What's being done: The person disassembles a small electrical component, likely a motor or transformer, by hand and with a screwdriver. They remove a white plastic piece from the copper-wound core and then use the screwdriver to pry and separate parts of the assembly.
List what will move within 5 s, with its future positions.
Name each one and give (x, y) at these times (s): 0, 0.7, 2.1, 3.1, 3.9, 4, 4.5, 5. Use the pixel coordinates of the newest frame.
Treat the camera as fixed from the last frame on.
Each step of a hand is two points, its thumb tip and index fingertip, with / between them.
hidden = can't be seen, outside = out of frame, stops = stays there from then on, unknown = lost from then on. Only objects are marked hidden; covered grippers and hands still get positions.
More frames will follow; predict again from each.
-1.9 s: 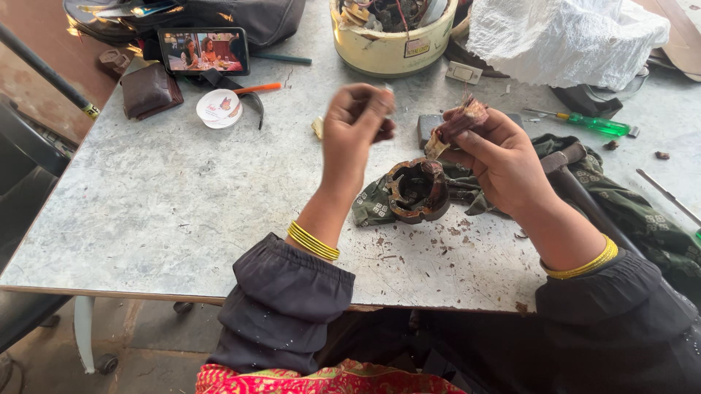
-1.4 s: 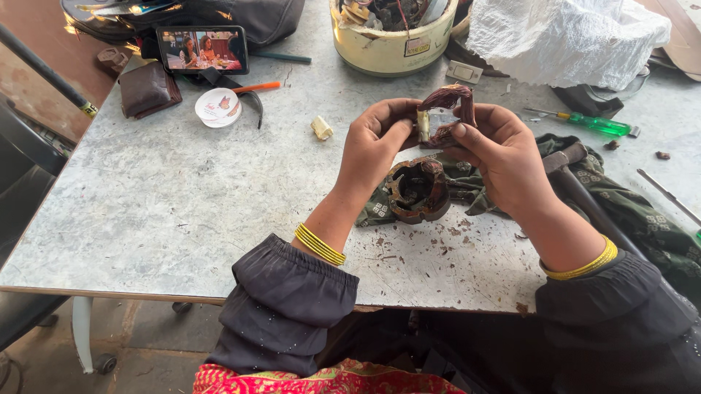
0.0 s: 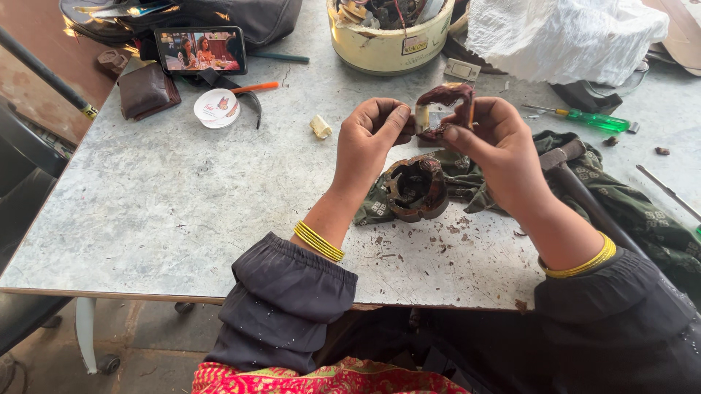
copper wire coil with white insulation: (444, 113) (442, 118) (446, 112) (470, 111) (472, 108) (472, 107) (471, 108) (469, 113)
small white plastic insulation piece: (320, 127) (320, 127) (320, 127) (320, 127) (320, 127) (320, 127) (349, 141) (368, 127)
left hand: (404, 109)/(408, 109) (414, 120)/(416, 111) (401, 115)/(406, 113) (404, 111)/(408, 108) (346, 97)/(349, 84) (317, 91)/(323, 80) (352, 132)/(338, 136) (371, 137)/(364, 118)
right hand: (453, 132)/(461, 111) (438, 145)/(461, 118) (457, 131)/(466, 112) (478, 115)/(463, 105) (482, 112)/(477, 96) stops

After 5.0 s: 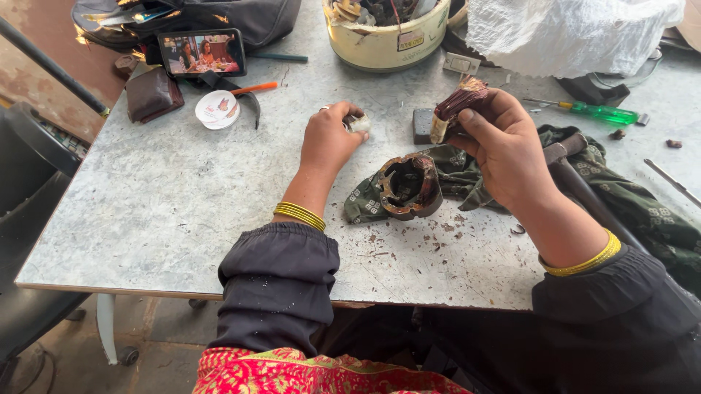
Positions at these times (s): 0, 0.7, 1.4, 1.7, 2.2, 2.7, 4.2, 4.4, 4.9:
copper wire coil with white insulation: (458, 108) (457, 108) (452, 111) (450, 115) (467, 113) (453, 127) (348, 106) (346, 105) (356, 107)
small green-handled screwdriver: (589, 111) (589, 111) (589, 111) (589, 111) (589, 111) (589, 111) (574, 105) stops
small white plastic insulation piece: (358, 125) (371, 116) (381, 101) (387, 99) stops
left hand: (365, 135)/(359, 116) (378, 123)/(373, 102) (386, 107)/(386, 96) (393, 109)/(387, 106) (424, 109)/(419, 78) (461, 170)/(453, 91) (355, 91)/(353, 90) (351, 86)/(349, 86) (349, 83)/(353, 82)
right hand: (469, 110)/(465, 95) (467, 111)/(464, 95) (463, 114)/(460, 98) (460, 117)/(457, 101) (467, 113)/(452, 101) (448, 124)/(434, 118) (581, 121)/(597, 94) (569, 122)/(597, 94) (567, 120)/(595, 94)

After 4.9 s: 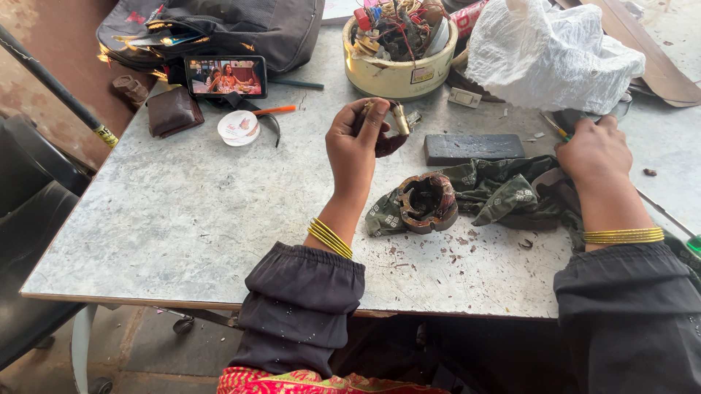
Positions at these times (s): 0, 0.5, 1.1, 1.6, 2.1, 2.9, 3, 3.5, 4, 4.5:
copper wire coil with white insulation: (386, 127) (372, 126) (367, 143) (363, 143) (362, 145) (359, 144) (359, 144) (361, 142) stops
small green-handled screwdriver: (565, 135) (568, 136) (564, 119) (476, 136) (445, 161) (429, 178) stops
left hand: (382, 105)/(382, 105) (351, 102)/(362, 111) (343, 98)/(366, 116) (343, 101)/(362, 117) (338, 104)/(356, 118) (336, 104)/(353, 119) (335, 104)/(352, 119) (332, 99)/(358, 119) (333, 100)/(359, 119) (332, 105)/(357, 117)
right hand: (558, 149)/(581, 128) (562, 147)/(582, 131) (563, 132)/(581, 122) (479, 151)/(474, 130) (443, 177)/(436, 144) (429, 194)/(417, 161) (429, 195)/(417, 161) (429, 195)/(416, 161) (428, 196)/(415, 162) (430, 192)/(420, 159)

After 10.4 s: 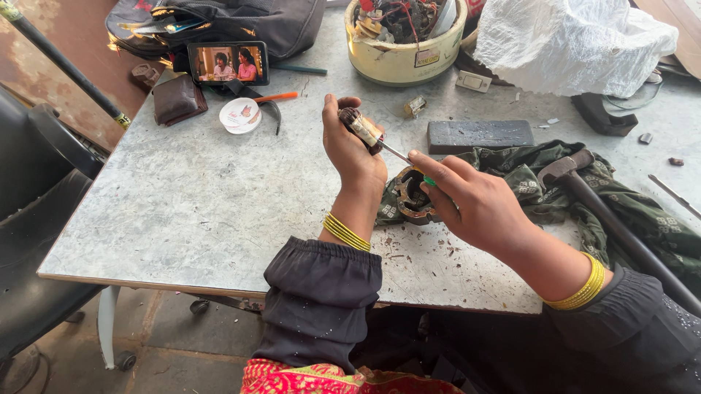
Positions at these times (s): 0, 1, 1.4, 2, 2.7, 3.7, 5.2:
copper wire coil with white insulation: (361, 130) (391, 135) (415, 131) (426, 122) (439, 128) (435, 130) (443, 128)
small green-handled screwdriver: (423, 174) (420, 165) (444, 152) (468, 133) (485, 135) stops
left hand: (325, 100)/(353, 106) (360, 116)/(382, 118) (378, 100)/(402, 116) (404, 93)/(414, 107) (451, 111)/(442, 107) (446, 107)/(438, 111) (456, 118)/(442, 102)
right hand: (427, 190)/(411, 154) (416, 176)/(415, 141) (435, 163)/(442, 140) (461, 147)/(471, 124) (461, 142)/(466, 123) (465, 141)/(459, 129) (447, 158)/(470, 117)

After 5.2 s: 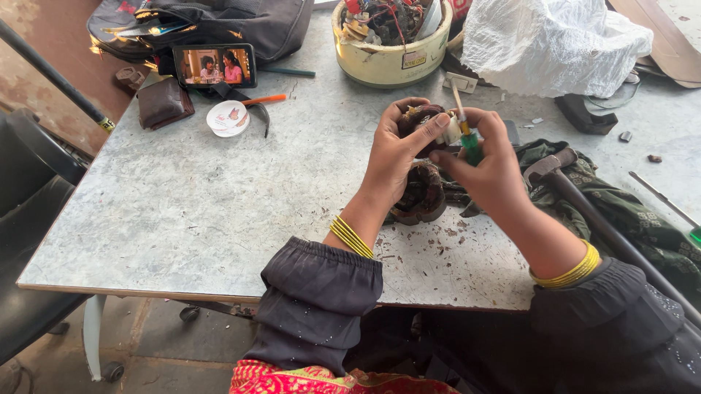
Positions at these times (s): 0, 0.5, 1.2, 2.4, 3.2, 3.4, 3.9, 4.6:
copper wire coil with white insulation: (428, 128) (427, 130) (428, 137) (428, 142) (430, 134) (430, 133) (429, 135) (423, 134)
small green-handled screwdriver: (468, 136) (466, 138) (466, 133) (468, 134) (467, 134) (469, 134) (466, 135) (456, 148)
left hand: (441, 118)/(427, 102) (435, 112)/(428, 108) (423, 104)/(427, 114) (428, 107)/(436, 109) (440, 118)/(438, 108) (439, 115)/(436, 103) (432, 111)/(440, 103) (421, 110)/(429, 110)
right hand: (433, 157)/(455, 116) (438, 150)/(456, 114) (453, 136)/(446, 136) (451, 138)/(447, 134) (441, 151)/(448, 120) (443, 151)/(447, 123) (439, 150)/(446, 126) (425, 164)/(442, 132)

